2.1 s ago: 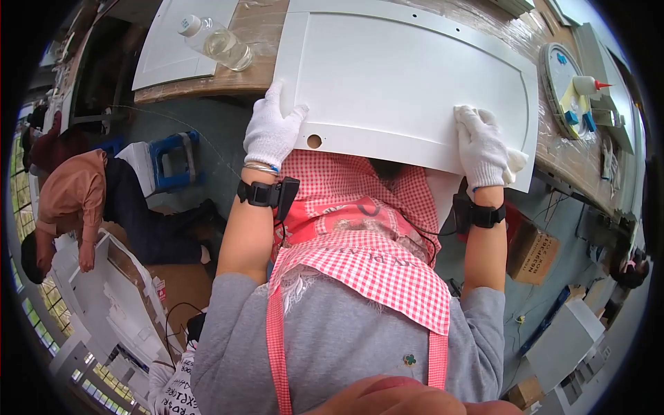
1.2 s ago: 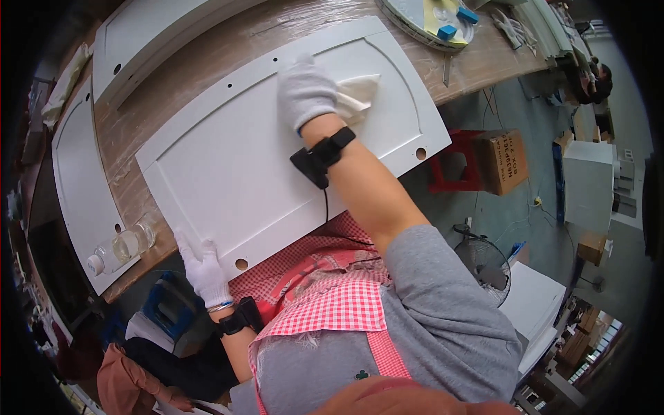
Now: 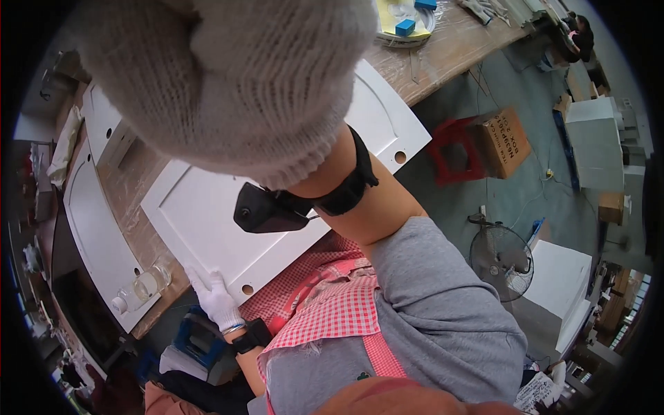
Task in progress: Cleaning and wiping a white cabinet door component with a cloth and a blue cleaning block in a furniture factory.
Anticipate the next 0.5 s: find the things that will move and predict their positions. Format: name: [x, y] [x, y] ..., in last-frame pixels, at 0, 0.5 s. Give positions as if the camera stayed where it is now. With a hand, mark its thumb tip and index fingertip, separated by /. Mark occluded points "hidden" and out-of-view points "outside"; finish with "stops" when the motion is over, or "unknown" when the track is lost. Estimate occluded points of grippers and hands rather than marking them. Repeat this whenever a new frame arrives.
white cabinet door panel: [272, 192] [278, 166]
cream wiping cloth: [324, 84] [227, 58]
right hand: [113, 66]/[108, 43] [316, 42]/[321, 34]

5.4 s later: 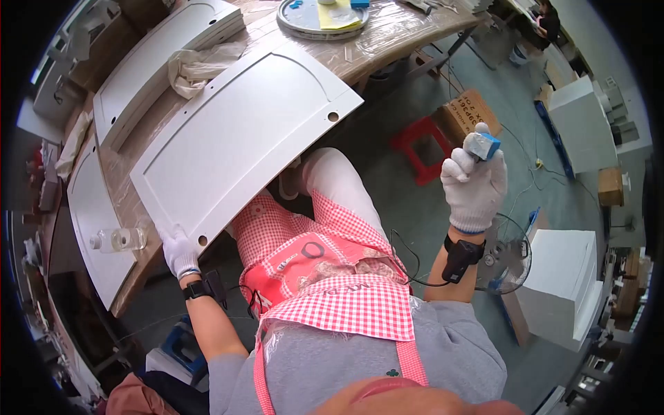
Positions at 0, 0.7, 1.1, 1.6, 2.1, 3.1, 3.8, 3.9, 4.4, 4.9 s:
white cabinet door panel: [239, 140] [248, 153] [252, 153] [243, 152] [203, 181] [173, 207] [164, 217] [164, 216] [164, 215] [162, 225]
blue cleaning block: [482, 146] [355, 14] [342, 14] [347, 11] [263, 114] [196, 216] [190, 238] [189, 241] [190, 240] [194, 251]
left hand: [175, 227]/[160, 226] [190, 247]/[168, 239] [189, 252]/[168, 246] [177, 258]/[178, 246] [163, 263]/[180, 234] [169, 266]/[185, 230] [170, 263]/[190, 239] [171, 262]/[192, 238] [171, 263]/[194, 234] [167, 266]/[193, 244]
right hand: [503, 155]/[483, 124] [356, 7]/[360, 8] [340, 12]/[349, 9] [364, 8]/[337, 6] [274, 116]/[254, 88] [192, 225]/[183, 194] [200, 248]/[174, 227] [199, 249]/[174, 228] [200, 247]/[174, 230] [208, 253]/[178, 251]

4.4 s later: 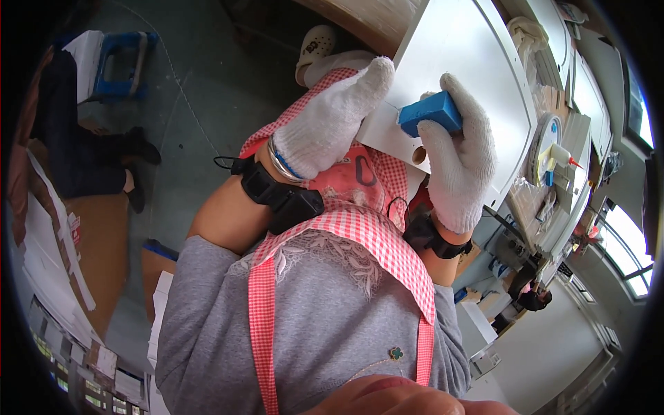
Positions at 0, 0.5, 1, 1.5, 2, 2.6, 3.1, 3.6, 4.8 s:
white cabinet door panel: [464, 75] [462, 78] [463, 77] [463, 80] [462, 84] [460, 76] [459, 67] [459, 67] [408, 94]
blue cleaning block: [430, 114] [419, 125] [410, 120] [422, 130] [430, 128] [420, 108] [398, 97] [437, 102] [544, 177]
left hand: [373, 64]/[409, 94] [378, 64]/[406, 103] [383, 66]/[406, 101] [378, 66]/[405, 91] [377, 62]/[407, 86] [367, 55]/[392, 73] [367, 61]/[379, 60] [367, 41]/[380, 49] [256, 43]/[275, 51]
right hand: [418, 128]/[439, 83] [404, 135]/[427, 107] [401, 130]/[418, 103] [415, 140]/[433, 115] [419, 138]/[438, 113] [410, 122]/[428, 93] [398, 115]/[404, 80] [425, 117]/[446, 90] [543, 175]/[549, 182]

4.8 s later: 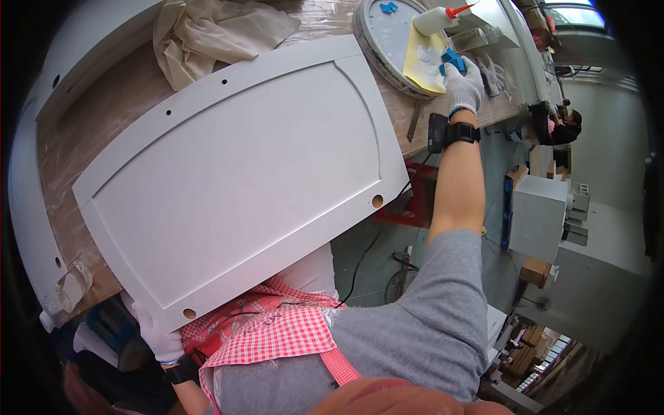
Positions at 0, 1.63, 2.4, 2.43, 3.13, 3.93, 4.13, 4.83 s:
white cabinet door panel: [247, 171] [206, 205] [191, 214] [191, 215] [179, 221] [172, 226] [172, 224] [177, 243]
blue cleaning block: [452, 63] [219, 276] [182, 296] [182, 295] [181, 297] [182, 296] [182, 297] [223, 300]
left hand: [135, 304]/[147, 287] [153, 272]/[168, 255] [176, 268]/[185, 254] [176, 268]/[185, 254] [170, 271]/[182, 258] [168, 274]/[180, 262] [170, 274]/[182, 261] [159, 276]/[171, 264]
right hand: [447, 64]/[463, 61] [226, 287]/[212, 255] [194, 296]/[164, 291] [194, 295]/[164, 290] [194, 296]/[164, 294] [195, 295]/[164, 294] [196, 296]/[165, 295] [235, 298]/[204, 296]

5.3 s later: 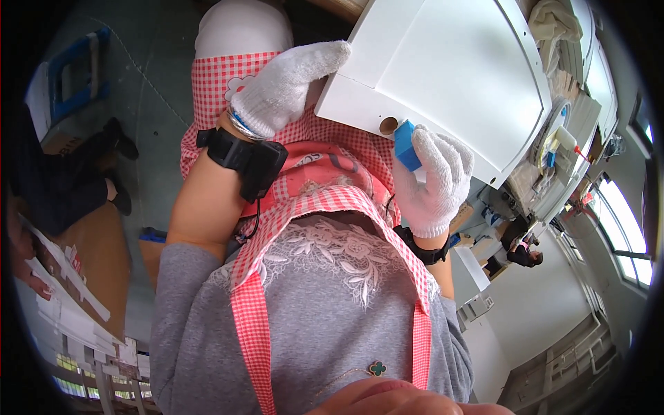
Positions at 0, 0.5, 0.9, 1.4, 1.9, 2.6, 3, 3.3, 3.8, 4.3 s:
white cabinet door panel: [451, 73] [452, 71] [454, 71] [449, 75] [467, 67] [442, 47] [433, 53] stops
blue cleaning block: [408, 145] [407, 143] [406, 151] [408, 146] [418, 149] [518, 1] outside stops
left hand: [328, 47]/[355, 55] [330, 56]/[351, 53] [333, 51]/[356, 53] [331, 51]/[352, 54] [325, 52]/[351, 58] [353, 78]/[365, 70] [362, 93]/[378, 78] [364, 95]/[380, 82] stops
right hand: [401, 155]/[414, 134] [404, 155]/[413, 138] [403, 160]/[411, 145] [403, 150]/[416, 139] [410, 157]/[433, 143] [498, 10]/outside outside outside outside outside

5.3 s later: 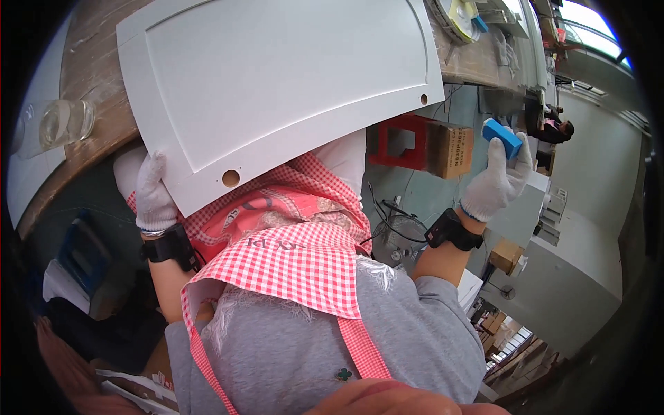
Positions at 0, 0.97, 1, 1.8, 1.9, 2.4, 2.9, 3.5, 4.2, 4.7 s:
white cabinet door panel: [285, 67] [245, 90] [244, 91] [240, 96] [240, 96] [240, 97] [241, 97] [241, 100] [242, 95] [245, 95]
blue cleaning block: [501, 138] [416, 98] [415, 97] [419, 94] [414, 98] [411, 90] [416, 76] [416, 48] [415, 32] [406, 6]
left hand: [155, 154]/[173, 135] [94, 200]/[110, 181] stops
right hand: [498, 140]/[519, 134] [410, 104]/[421, 87] [409, 104]/[420, 87] [413, 103]/[423, 84] [409, 106]/[419, 88] [407, 97]/[416, 78] [410, 82]/[419, 64] [411, 55]/[419, 37] [409, 39]/[416, 19] [403, 15]/outside

